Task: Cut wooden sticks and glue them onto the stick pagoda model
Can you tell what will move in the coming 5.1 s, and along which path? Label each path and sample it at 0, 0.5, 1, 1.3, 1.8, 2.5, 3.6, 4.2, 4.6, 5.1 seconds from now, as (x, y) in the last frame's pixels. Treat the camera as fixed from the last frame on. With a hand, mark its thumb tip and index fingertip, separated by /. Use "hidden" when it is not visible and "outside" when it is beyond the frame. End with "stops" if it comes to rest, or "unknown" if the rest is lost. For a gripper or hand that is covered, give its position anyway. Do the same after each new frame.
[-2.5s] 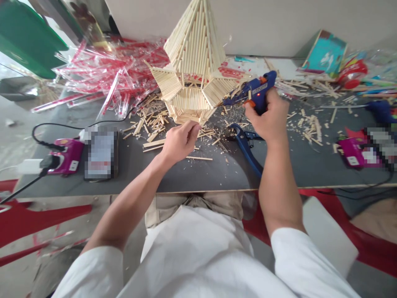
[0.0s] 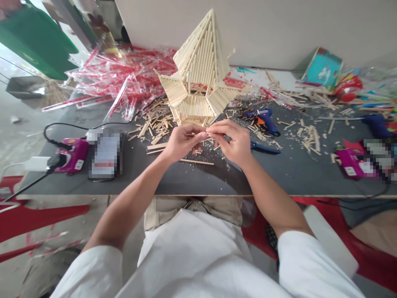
short wooden stick: (206, 132) (207, 133) (208, 133) (213, 127) (220, 114) (216, 115) (216, 115) (216, 115) (217, 116) hidden
left hand: (210, 134)/(208, 137) (204, 134)/(206, 135) (200, 134)/(206, 136) stops
right hand: (211, 136)/(206, 133) (209, 137)/(212, 130) (211, 137)/(212, 133) (218, 130)/(218, 127) (225, 116)/(223, 113) (222, 117)/(220, 113) (222, 117)/(218, 115) (221, 118)/(218, 116) (216, 123)/(219, 111) (228, 116)/(232, 106)

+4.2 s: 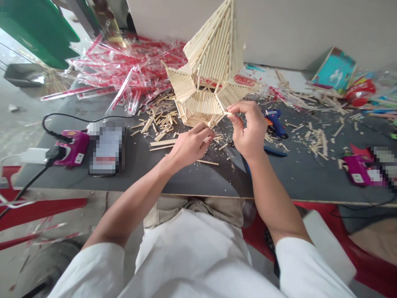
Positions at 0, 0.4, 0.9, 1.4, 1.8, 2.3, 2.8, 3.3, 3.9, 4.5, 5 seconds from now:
wooden stick pagoda model: (210, 74) (210, 74) (210, 74) (211, 75) (208, 72) (199, 74) stops
left hand: (209, 138)/(213, 139) (209, 138)/(213, 138) (208, 135)/(213, 128) (201, 129)/(203, 117) (199, 128)/(197, 113) (190, 116)/(183, 116) (190, 122)/(178, 113) (192, 118)/(185, 110) stops
right hand: (232, 117)/(228, 114) (226, 122)/(230, 109) (238, 115)/(243, 105) (232, 118)/(238, 97) (227, 121)/(229, 97) (214, 136)/(213, 106) (219, 130)/(216, 115) (212, 119)/(202, 108) (197, 109)/(190, 112) (210, 106)/(194, 101) (213, 107)/(195, 105)

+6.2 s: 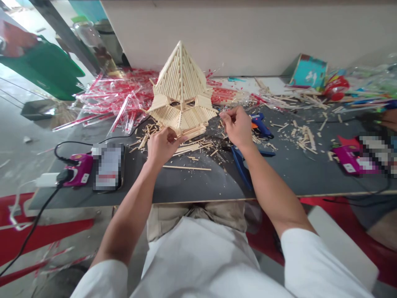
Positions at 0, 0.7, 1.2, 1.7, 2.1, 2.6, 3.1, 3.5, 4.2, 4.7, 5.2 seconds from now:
wooden stick pagoda model: (182, 96) (182, 96) (182, 96) (189, 94) (192, 95) (192, 97) (191, 97) stops
left hand: (184, 138)/(175, 139) (184, 133)/(181, 136) (183, 133)/(182, 135) (177, 132)/(177, 138) (173, 128)/(174, 128) (168, 129)/(167, 127) (196, 138)/(194, 136) (193, 134)/(190, 134) (195, 158)/(196, 159) (194, 155)/(194, 158) (193, 148)/(198, 146)
right hand: (221, 112)/(226, 117) (212, 121)/(217, 122) (202, 122)/(206, 125) (203, 124)/(212, 123) (202, 128)/(208, 128) (211, 121)/(212, 125) unknown

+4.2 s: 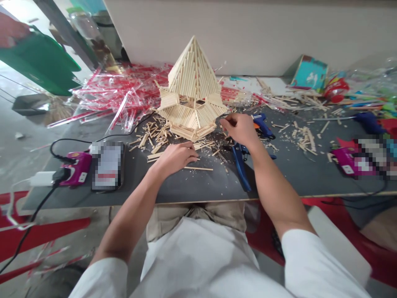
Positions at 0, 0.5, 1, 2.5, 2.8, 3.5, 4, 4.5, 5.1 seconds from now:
blue-handled cutter: (239, 157) (239, 157) (239, 157) (243, 151) (219, 161) (213, 159) stops
left hand: (197, 158)/(198, 159) (197, 155)/(196, 157) (196, 147)/(201, 145) (206, 145)/(203, 148) (210, 148)/(204, 153) (205, 146)/(201, 153) stops
right hand: (222, 121)/(224, 128) (239, 128)/(239, 130) (256, 127)/(265, 123) (244, 160)/(244, 157) (223, 171)/(219, 173) (218, 171)/(215, 167) (215, 170)/(213, 166) (215, 170)/(212, 170) (215, 169)/(212, 171)

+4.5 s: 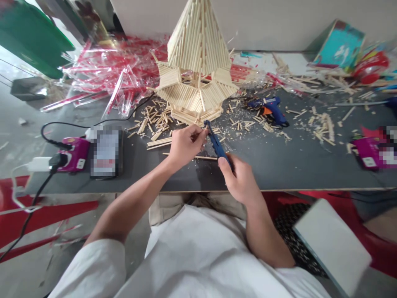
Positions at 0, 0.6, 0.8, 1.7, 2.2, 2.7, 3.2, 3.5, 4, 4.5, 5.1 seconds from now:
blue hot glue gun: (272, 108) (272, 108) (272, 108) (272, 108) (272, 108) (272, 108) (272, 108) (272, 108) (271, 105) (282, 96) (251, 84)
blue-handled cutter: (217, 145) (216, 145) (215, 145) (217, 144) (217, 143) (217, 142) (240, 144) (238, 148) stops
left hand: (208, 130)/(203, 139) (207, 131)/(203, 139) (206, 131)/(203, 139) (209, 131)/(205, 140) (211, 130)/(206, 139) (211, 127)/(206, 135) (208, 127)/(208, 131) (204, 127)/(201, 139) (199, 137)/(198, 143) (191, 132)/(193, 134) (192, 131)/(194, 132)
right hand: (219, 159)/(216, 159) (219, 158)/(215, 160) (219, 158)/(215, 160) (220, 156)/(223, 169) (220, 155)/(222, 167) (222, 155)/(223, 165) (237, 153)/(251, 155) (234, 156)/(255, 144) (264, 114)/(281, 111) (271, 107)/(285, 103) (239, 101)/(249, 90)

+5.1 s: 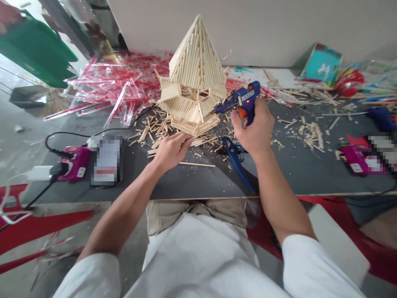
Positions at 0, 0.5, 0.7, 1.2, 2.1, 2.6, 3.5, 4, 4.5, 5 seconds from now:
blue hot glue gun: (244, 99) (238, 105) (238, 102) (242, 103) (239, 103) (238, 103) (249, 101) (264, 119) (264, 123) (264, 123)
short wooden stick: hidden hidden hidden hidden hidden hidden hidden (192, 136) (200, 143) (201, 147)
left hand: (192, 141)/(193, 141) (192, 142)/(194, 142) (192, 142)/(194, 142) (193, 142)/(194, 142) (192, 142)/(193, 142) (193, 142)/(193, 142) (192, 141)/(195, 140) (193, 136)/(197, 139) (197, 143)/(199, 148) (204, 150)/(202, 147)
right hand: (234, 113)/(243, 104) (232, 118)/(242, 106) (232, 116)/(242, 104) (232, 118)/(243, 105) (233, 117)/(239, 106) (232, 117)/(239, 105) (234, 118)/(252, 100) (256, 123)/(271, 121) (208, 148)/(207, 143) (204, 151)/(202, 148)

